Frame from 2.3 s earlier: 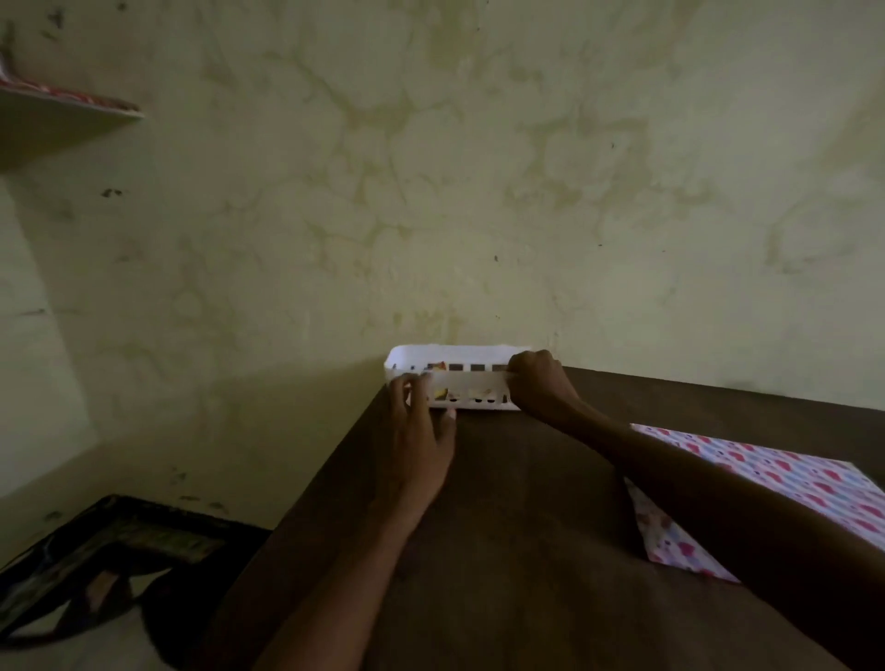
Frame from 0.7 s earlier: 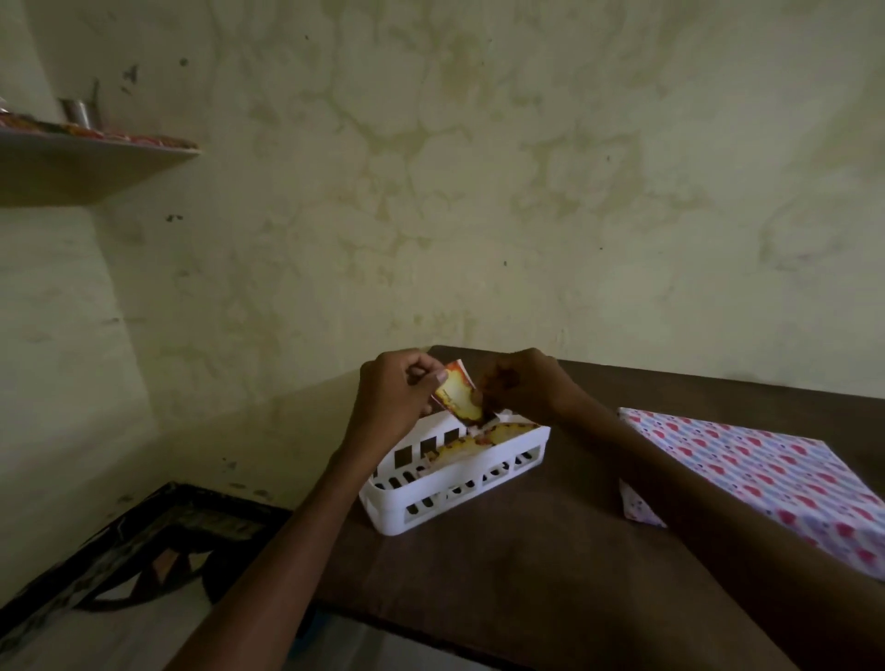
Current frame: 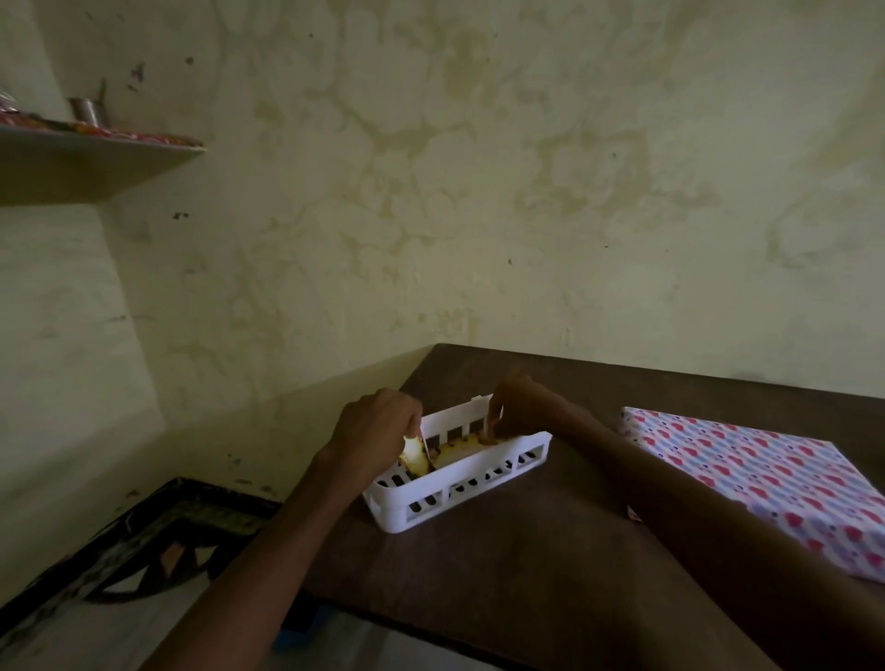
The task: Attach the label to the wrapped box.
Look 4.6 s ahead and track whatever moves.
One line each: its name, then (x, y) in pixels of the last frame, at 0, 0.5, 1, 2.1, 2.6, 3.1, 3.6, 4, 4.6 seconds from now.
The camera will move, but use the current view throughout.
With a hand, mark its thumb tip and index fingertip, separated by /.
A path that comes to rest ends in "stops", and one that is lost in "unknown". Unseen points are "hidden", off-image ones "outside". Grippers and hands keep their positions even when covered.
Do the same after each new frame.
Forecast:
yellow gift label: (459, 450) (455, 449) (477, 390) (710, 413) (758, 458) (747, 453) (745, 452) (741, 454) (743, 460)
left hand: (393, 430)/(413, 433) (408, 425)/(422, 427) (451, 391)/(448, 382) (674, 429)/(679, 402) (728, 463)/(737, 428) (712, 446)/(727, 421) (717, 447)/(722, 425) (716, 452)/(722, 431) (732, 471)/(726, 439)
right hand: (491, 430)/(492, 417) (477, 438)/(476, 424) (511, 390)/(500, 381) (754, 419)/(749, 407) (799, 469)/(787, 452) (787, 458)/(776, 446) (778, 457)/(771, 445) (773, 459)/(768, 446) (765, 475)/(738, 451)

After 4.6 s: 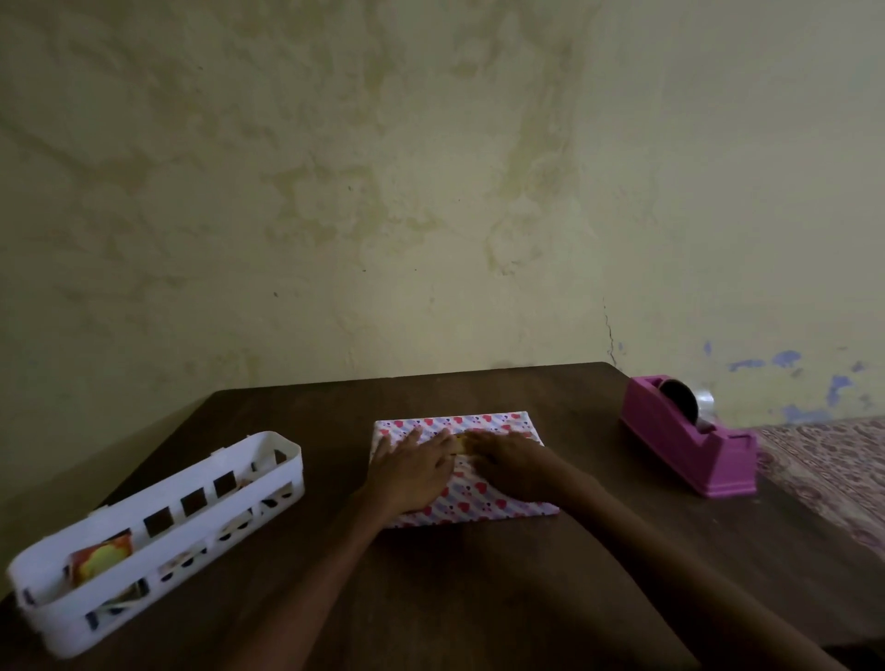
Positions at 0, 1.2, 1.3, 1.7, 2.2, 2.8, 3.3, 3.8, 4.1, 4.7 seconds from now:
box wrapped in heart-patterned paper: (463, 468) (463, 468) (463, 468) (463, 468) (463, 468) (463, 468) (463, 468) (463, 468) (463, 468) (447, 383)
yellow gift label: (460, 445) (456, 440) (453, 441) (464, 440) (463, 436) (461, 438) (457, 423) (455, 424) (439, 356) (439, 356)
left hand: (451, 457)/(453, 429) (454, 455)/(445, 433) (455, 456)/(444, 432) (451, 457)/(444, 430) (458, 455)/(448, 444) (459, 448)/(456, 419) (452, 405)/(447, 385) (447, 419)/(449, 402) (441, 428)/(437, 429) (418, 399)/(384, 419)
right hand: (472, 454)/(460, 438) (474, 457)/(467, 438) (472, 456)/(466, 453) (475, 466)/(478, 435) (476, 455)/(477, 461) (469, 443)/(467, 420) (463, 399)/(463, 391) (468, 413)/(471, 415) (470, 415)/(477, 422) (486, 401)/(518, 415)

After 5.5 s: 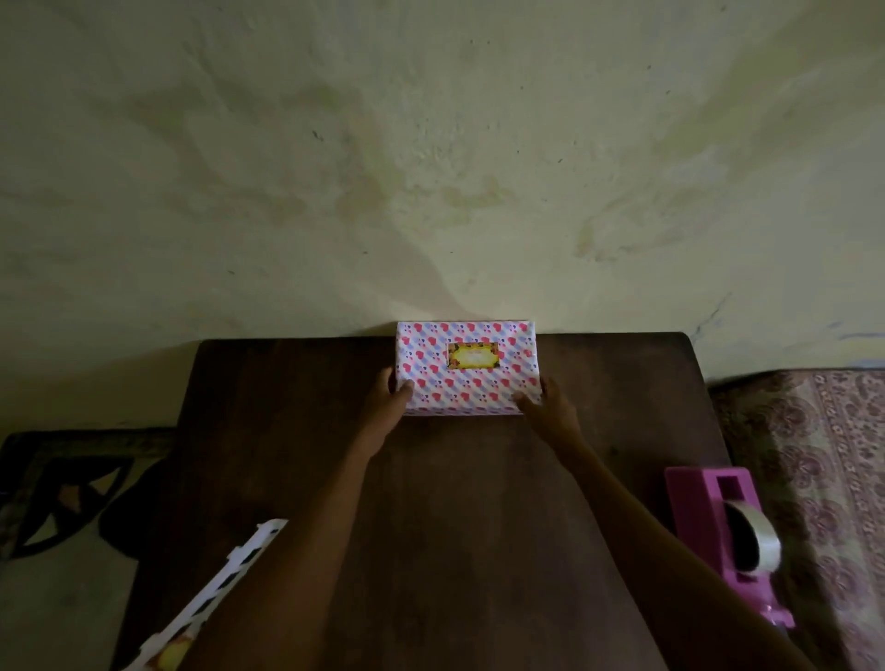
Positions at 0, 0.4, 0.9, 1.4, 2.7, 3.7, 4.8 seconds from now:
white plastic basket: (210, 592) (210, 592) (236, 616) (271, 427) (280, 356) stops
white backing paper: (244, 610) (244, 610) (244, 610) (244, 610) (275, 362) (325, 427) (238, 470)
left hand: (416, 380)/(393, 365) (315, 467)/(321, 453) (131, 636)/(122, 656) (175, 461)/(180, 450) (209, 403)/(197, 392) (304, 437)/(305, 426) (235, 487)/(223, 460)
right hand: (510, 391)/(526, 378) (411, 461)/(410, 460) (309, 535)/(306, 523) (346, 433)/(356, 421) (319, 362)/(306, 358) (346, 421)/(343, 410) (259, 476)/(257, 457)

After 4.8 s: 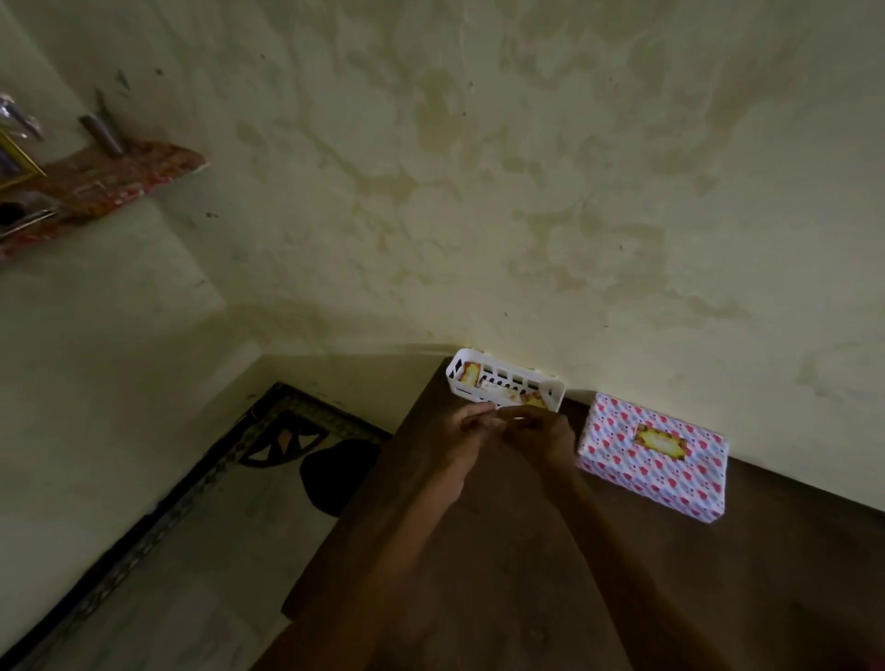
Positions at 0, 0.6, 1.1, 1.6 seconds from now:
white backing paper: (495, 418) (319, 402) (323, 443) hidden
left hand: (501, 420)/(496, 405) (312, 409)/(309, 400) (298, 440)/(298, 435) (303, 452)/(307, 454)
right hand: (502, 429)/(504, 418) (310, 400)/(312, 395) (327, 442)/(322, 440) (337, 454)/(333, 449)

